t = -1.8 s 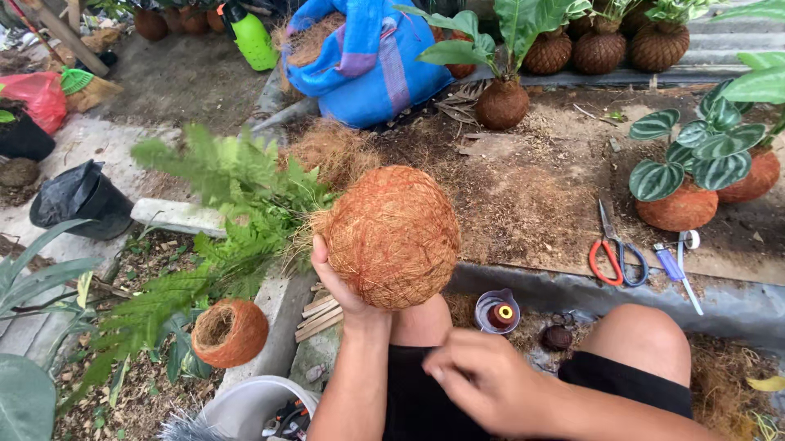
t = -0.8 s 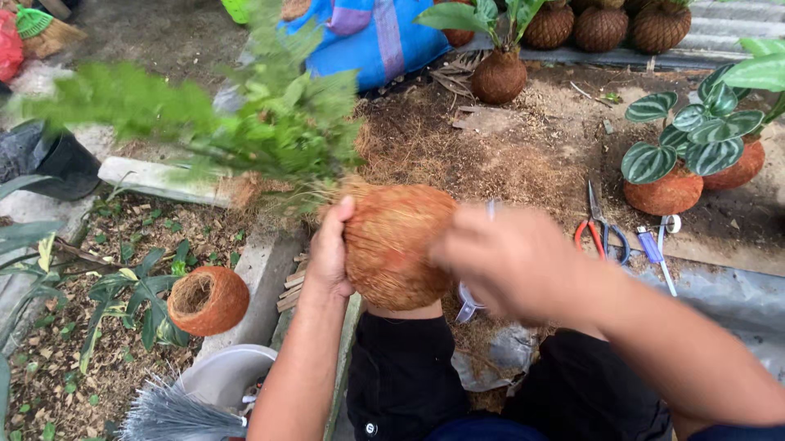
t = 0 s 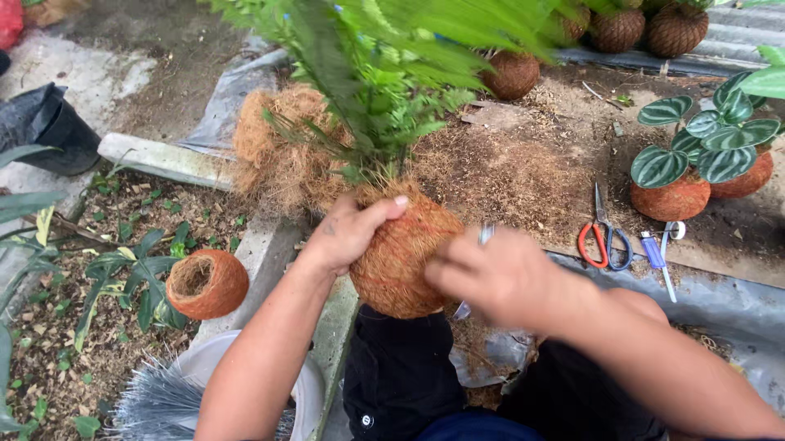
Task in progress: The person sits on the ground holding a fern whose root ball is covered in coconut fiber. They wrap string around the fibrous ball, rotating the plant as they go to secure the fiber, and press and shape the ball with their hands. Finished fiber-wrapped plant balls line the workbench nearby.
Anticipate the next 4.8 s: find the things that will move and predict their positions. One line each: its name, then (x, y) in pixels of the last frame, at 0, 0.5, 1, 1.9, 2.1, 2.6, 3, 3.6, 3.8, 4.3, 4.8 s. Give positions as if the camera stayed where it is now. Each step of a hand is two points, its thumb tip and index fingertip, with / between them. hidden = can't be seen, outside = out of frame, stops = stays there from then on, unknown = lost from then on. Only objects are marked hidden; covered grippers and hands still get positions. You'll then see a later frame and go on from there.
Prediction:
fern with coconut fiber root ball: (405, 255) (413, 242) (428, 257) (441, 253) (431, 227) (413, 267) (392, 288) (426, 232) (422, 219) (434, 247) (424, 249)
left hand: (397, 200)/(391, 194) (383, 191)/(385, 177) (425, 200)/(414, 194) (424, 192)/(417, 195) (403, 171)/(407, 176) (388, 221)/(392, 188) (370, 255)/(372, 236) (382, 194)/(398, 169) (405, 190)/(400, 176) (409, 208)/(412, 198) (435, 203)/(419, 177)
right hand: (458, 288)/(435, 267) (424, 252)/(416, 233) (474, 222)/(456, 210) (440, 184)/(434, 173) (435, 278)/(429, 267) (428, 188)/(423, 188) (397, 212)/(394, 209) (433, 280)/(426, 258) (450, 341)/(438, 328) (424, 222)/(418, 217) (460, 239)/(449, 227)

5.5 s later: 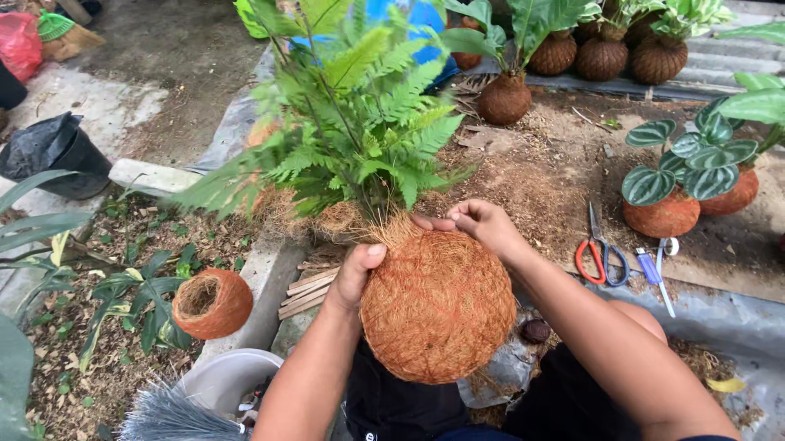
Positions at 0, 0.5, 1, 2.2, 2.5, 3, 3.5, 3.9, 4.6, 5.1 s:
fern with coconut fiber root ball: (437, 304) (370, 225) (394, 210) (410, 318) (414, 318) (419, 267) (402, 210) (409, 246) (416, 239) (432, 284)
left hand: (379, 248)/(424, 221) (301, 189)/(339, 175) (340, 182)/(360, 175) (363, 299)/(368, 268) (362, 296)/(381, 257) (364, 239)/(379, 203) (361, 173)/(367, 178) (397, 203)/(395, 193) (385, 210)/(385, 189) (391, 240)/(390, 218)
right hand: (447, 212)/(443, 215) (502, 248)/(492, 251) (473, 367)/(460, 356) (406, 215)/(398, 207) (430, 205)/(422, 204) (432, 221)/(413, 214) (445, 310)/(444, 310) (450, 258)/(438, 252) (436, 358)/(428, 347) (424, 242)/(414, 216)

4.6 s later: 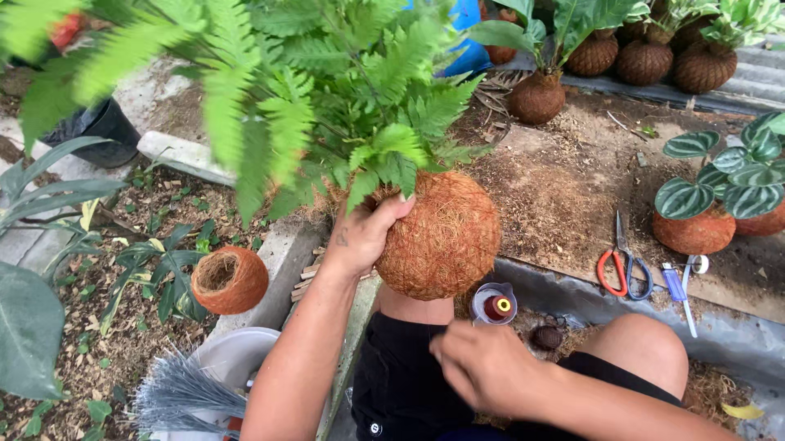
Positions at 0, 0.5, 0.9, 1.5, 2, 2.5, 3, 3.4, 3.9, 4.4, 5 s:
fern with coconut fiber root ball: (437, 234) (449, 281) (432, 250) (432, 243) (448, 286) (435, 243) (450, 287) (433, 249) (458, 273) (449, 260) (452, 270)
left hand: (408, 202)/(409, 181) (411, 233)/(412, 211) (410, 210)/(414, 194) (405, 200)/(414, 186) (423, 237)/(430, 219) (420, 201)/(422, 189) (419, 239)/(422, 210) (409, 209)/(416, 188) (419, 220)/(437, 199) (436, 214)/(440, 208) (402, 222)/(432, 195)
right hand: (446, 355)/(439, 343) (443, 238)/(434, 211) (492, 305)/(480, 297) (452, 328)/(449, 316) (456, 210)/(446, 198) (456, 366)/(447, 349) (445, 232)/(440, 228) (469, 368)/(457, 352) (448, 271)/(442, 258) (493, 332)/(472, 306) (449, 266)/(441, 252)

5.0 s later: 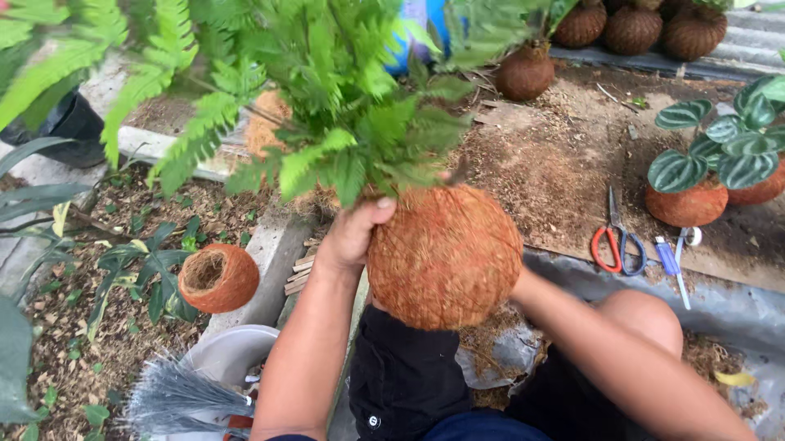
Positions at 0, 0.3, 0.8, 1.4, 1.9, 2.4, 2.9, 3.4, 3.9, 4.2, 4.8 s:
fern with coconut fiber root ball: (444, 256) (433, 251) (421, 291) (434, 261) (422, 264) (429, 248) (434, 269) (433, 240) (432, 270) (440, 279) (427, 223)
left hand: (391, 210)/(420, 180) (392, 212)/(416, 184) (380, 272)/(383, 242) (386, 216)/(414, 193) (403, 213)/(404, 213) (397, 202)/(403, 200) (411, 228)/(423, 206) (396, 199)/(403, 199) (412, 233)/(422, 206) (416, 231)/(425, 214) (394, 192)/(409, 184)
right hand: (442, 252)/(433, 237) (476, 353)/(460, 336) (426, 222)/(414, 217) (447, 228)/(434, 218) (476, 281)/(455, 263) (451, 281)/(436, 264) (471, 212)/(468, 205) (441, 288)/(425, 260) (488, 244)/(472, 225) (467, 201)/(456, 192) (458, 343)/(447, 324)

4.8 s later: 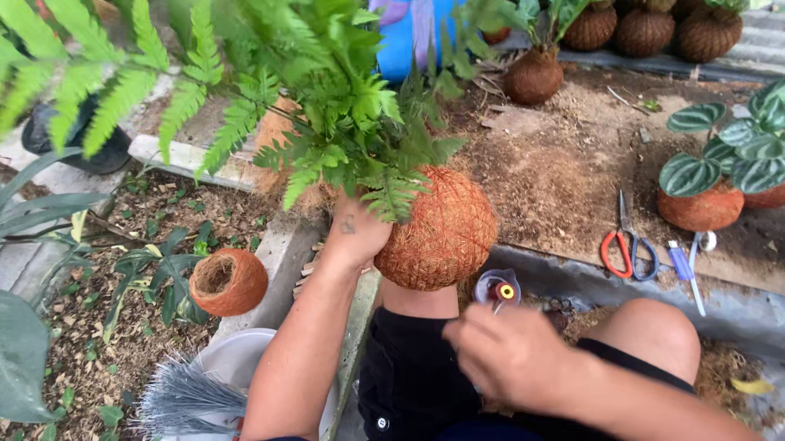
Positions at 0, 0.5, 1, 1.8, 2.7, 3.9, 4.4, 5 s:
fern with coconut fiber root ball: (434, 228) (466, 257) (440, 257) (423, 295) (430, 313) (397, 163) (436, 223) (451, 164)
left hand: (401, 197)/(417, 189) (426, 209)/(432, 204) (418, 225)/(427, 210) (398, 268)/(371, 245) (399, 296)/(408, 234) (311, 145)/(351, 122) (374, 188)/(410, 169) (384, 139)/(418, 125)
right hand: (466, 348)/(454, 329) (450, 210)/(444, 209) (468, 256)/(465, 246) (429, 235)/(426, 230) (425, 197)/(422, 196) (477, 260)/(469, 264) (558, 206)/(551, 198) (495, 304)/(485, 295)

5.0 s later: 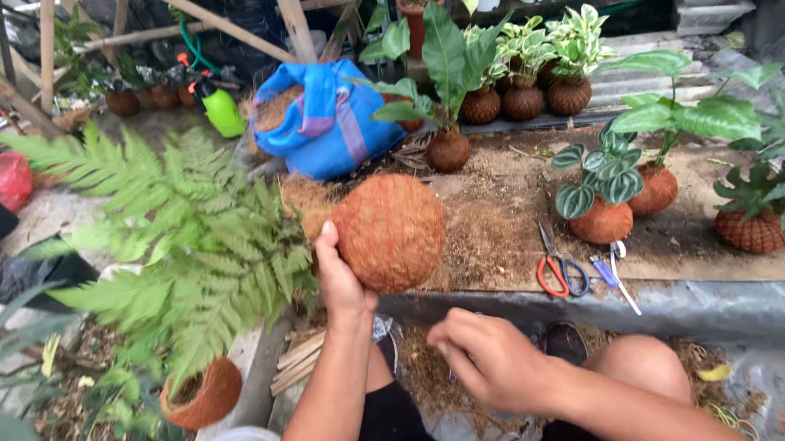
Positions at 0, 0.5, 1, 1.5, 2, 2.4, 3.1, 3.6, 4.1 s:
fern with coconut fiber root ball: (388, 233) (433, 260) (413, 245) (409, 243) (448, 271) (468, 269) (459, 279) (405, 238) (454, 285)
left hand: (325, 224)/(353, 207) (370, 232)/(405, 224) (372, 234)/(388, 221) (345, 244)/(374, 218) (399, 269)/(405, 229) (404, 258)/(416, 261) (417, 253)/(424, 228) (362, 224)/(364, 213) (415, 255)/(416, 236)
right hand: (448, 346)/(438, 340) (456, 216)/(437, 217) (486, 244)/(468, 236) (408, 326)/(409, 333) (468, 191)/(464, 194) (503, 191)/(497, 192) (504, 192)/(496, 191) (435, 337)/(428, 331) (460, 222)/(456, 221)

